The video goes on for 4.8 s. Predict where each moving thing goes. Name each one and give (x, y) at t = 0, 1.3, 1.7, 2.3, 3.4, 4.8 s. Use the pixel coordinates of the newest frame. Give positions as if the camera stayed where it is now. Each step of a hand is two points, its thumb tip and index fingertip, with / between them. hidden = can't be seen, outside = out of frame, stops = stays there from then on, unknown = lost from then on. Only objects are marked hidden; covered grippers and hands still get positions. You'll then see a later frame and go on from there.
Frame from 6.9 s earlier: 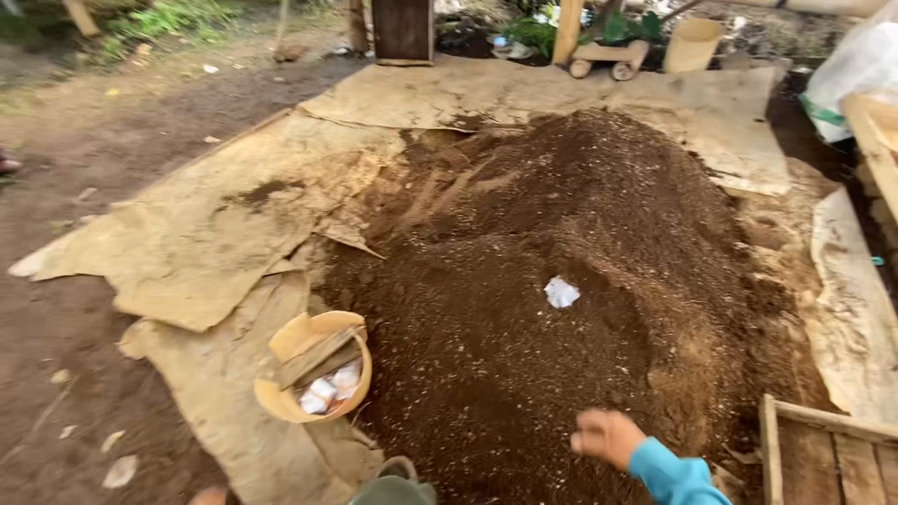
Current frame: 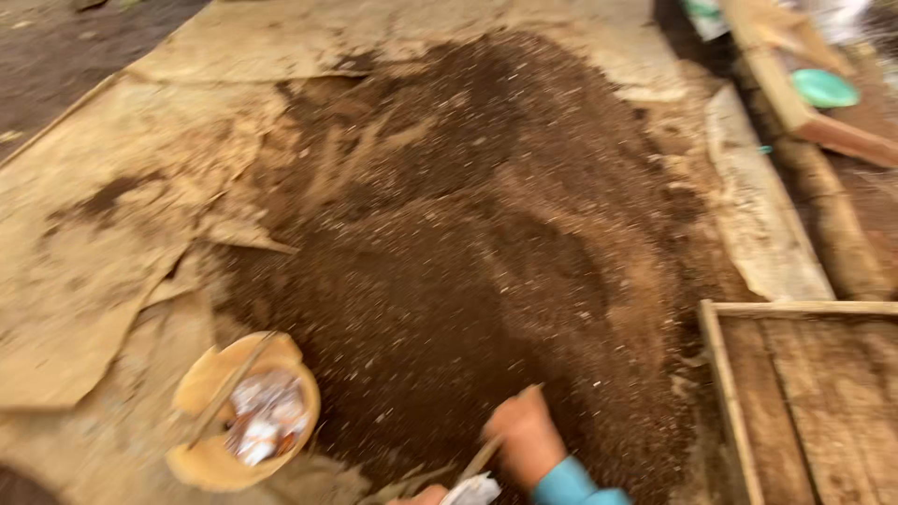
bundle of small white plastic bags: hidden (460, 478) (466, 474) (597, 435) (649, 373) (608, 377)
short flat wooden slat: (484, 453) hidden (607, 394) (506, 377) stops

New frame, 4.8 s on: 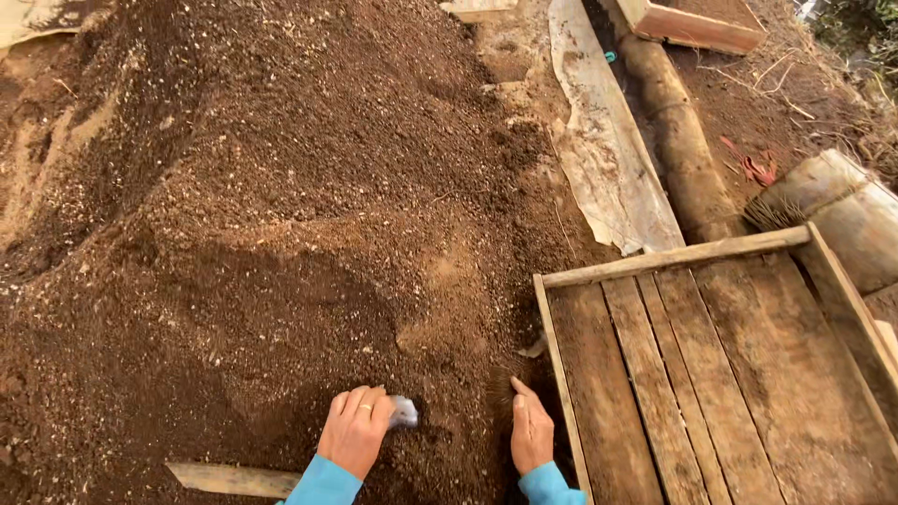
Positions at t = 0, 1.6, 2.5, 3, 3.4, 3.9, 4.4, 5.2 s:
large slatted wooden tray: (723, 407) (723, 407) (732, 418) (743, 423) (753, 428) (745, 417) stops
long pale piece of bamboo: (888, 341) (888, 341) (877, 394) hidden hidden hidden hidden hidden
left hand: (387, 413)/(383, 410) outside outside unknown
right hand: (523, 398)/(517, 379) outside outside outside outside outside outside (530, 379)/(517, 395)

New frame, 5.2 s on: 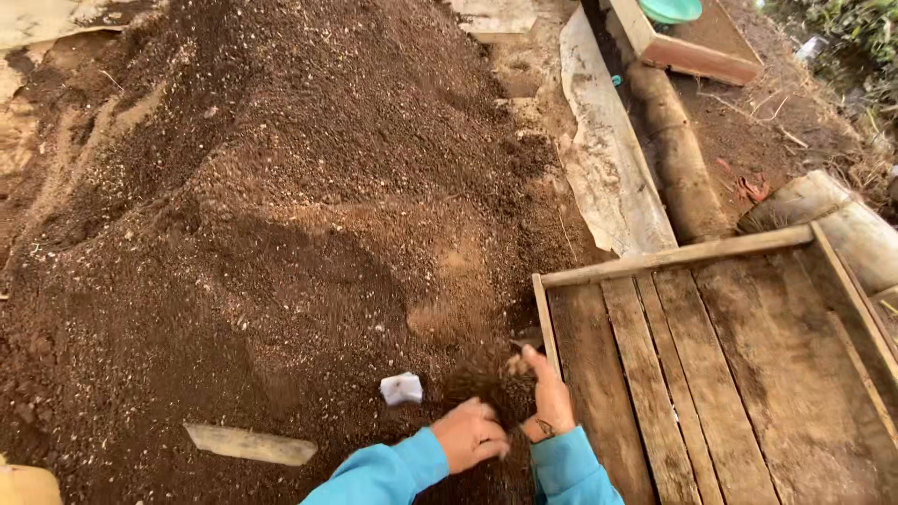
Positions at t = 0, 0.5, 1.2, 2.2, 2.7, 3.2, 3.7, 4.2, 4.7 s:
small clear plastic seedling bag: (495, 477) (485, 460) (460, 484) (453, 468) hidden hidden hidden hidden hidden
left hand: (510, 454)/(509, 453) (488, 470)/(479, 473) outside/(469, 478) (462, 490)/(470, 460) (400, 393)/(401, 382) (384, 382)/(387, 380) (466, 438)/(473, 440) (484, 469)/(479, 468) (489, 462)/(487, 461)
right hand: (523, 355)/(510, 370) (510, 382)/(502, 388) (479, 488)/(488, 440) (462, 471)/(464, 443) outside outside (483, 350)/(470, 360) (508, 380)/(497, 377) (512, 382)/(496, 379)

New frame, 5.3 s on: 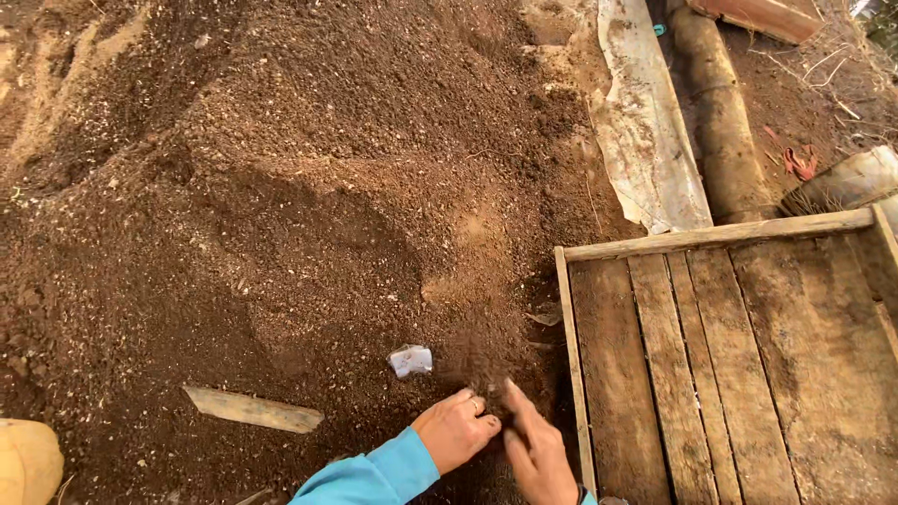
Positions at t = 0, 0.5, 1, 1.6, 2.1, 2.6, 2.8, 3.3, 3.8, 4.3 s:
small clear plastic seedling bag: (494, 418) (466, 456) (466, 444) hidden hidden hidden hidden hidden (607, 489) (607, 489)
small clear plastic seedling bag: hidden hidden hidden hidden hidden hidden hidden hidden (483, 432) (467, 446)
left hand: (491, 435)/(484, 440) (483, 496)/(481, 466) (479, 479)/(468, 461) (408, 382)/(398, 347) (405, 360)/(399, 362) (469, 432)/(469, 424) (487, 422)/(481, 424) (488, 426)/(484, 425) (488, 455)/(485, 436) (480, 475)/(479, 451)
right hand: (519, 433)/(518, 385) (485, 467)/(509, 404) (487, 427)/(476, 416) (628, 494)/(601, 467) (535, 417)/(522, 373) (512, 326)/(482, 342) (509, 348)/(492, 345) (488, 338)/(477, 354) (493, 450)/(494, 393) (481, 422)/(494, 399)

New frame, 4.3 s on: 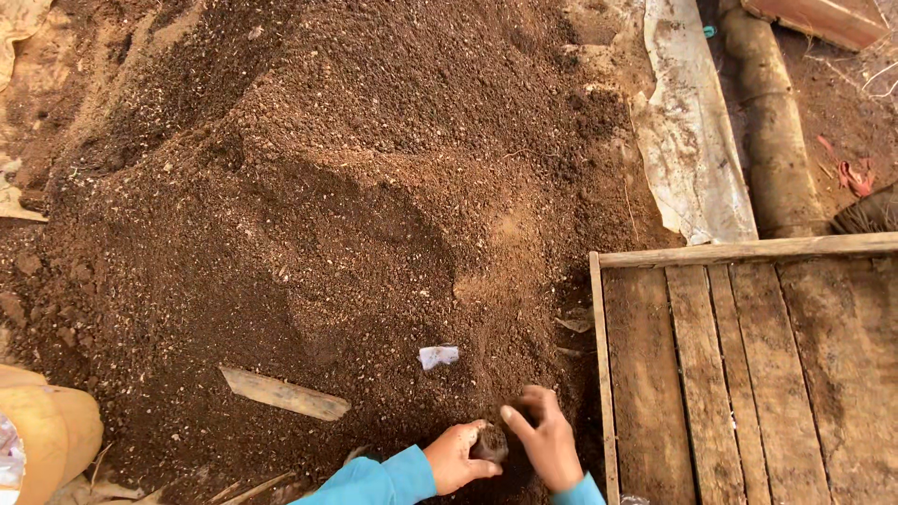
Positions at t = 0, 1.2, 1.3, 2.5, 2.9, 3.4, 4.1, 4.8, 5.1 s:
small clear plastic seedling bag: hidden hidden hidden (487, 409) (492, 415) (472, 447) (626, 491) stops
left hand: (502, 474)/(502, 450) (436, 352)/(429, 349) (428, 354)/(427, 351) (486, 429)/(490, 433) (491, 432)/(485, 435) (488, 479)/(477, 458) (435, 364)/(438, 354) (464, 409)/(475, 411) (491, 433)/(486, 429)
right hand: (506, 420)/(519, 399) (584, 422)/(575, 379) (550, 398)/(548, 349) (518, 370)/(500, 366) (524, 390)/(520, 374) (501, 418)/(498, 400) (663, 462)/(638, 433) (508, 337)/(491, 344) (535, 355)/(515, 357)

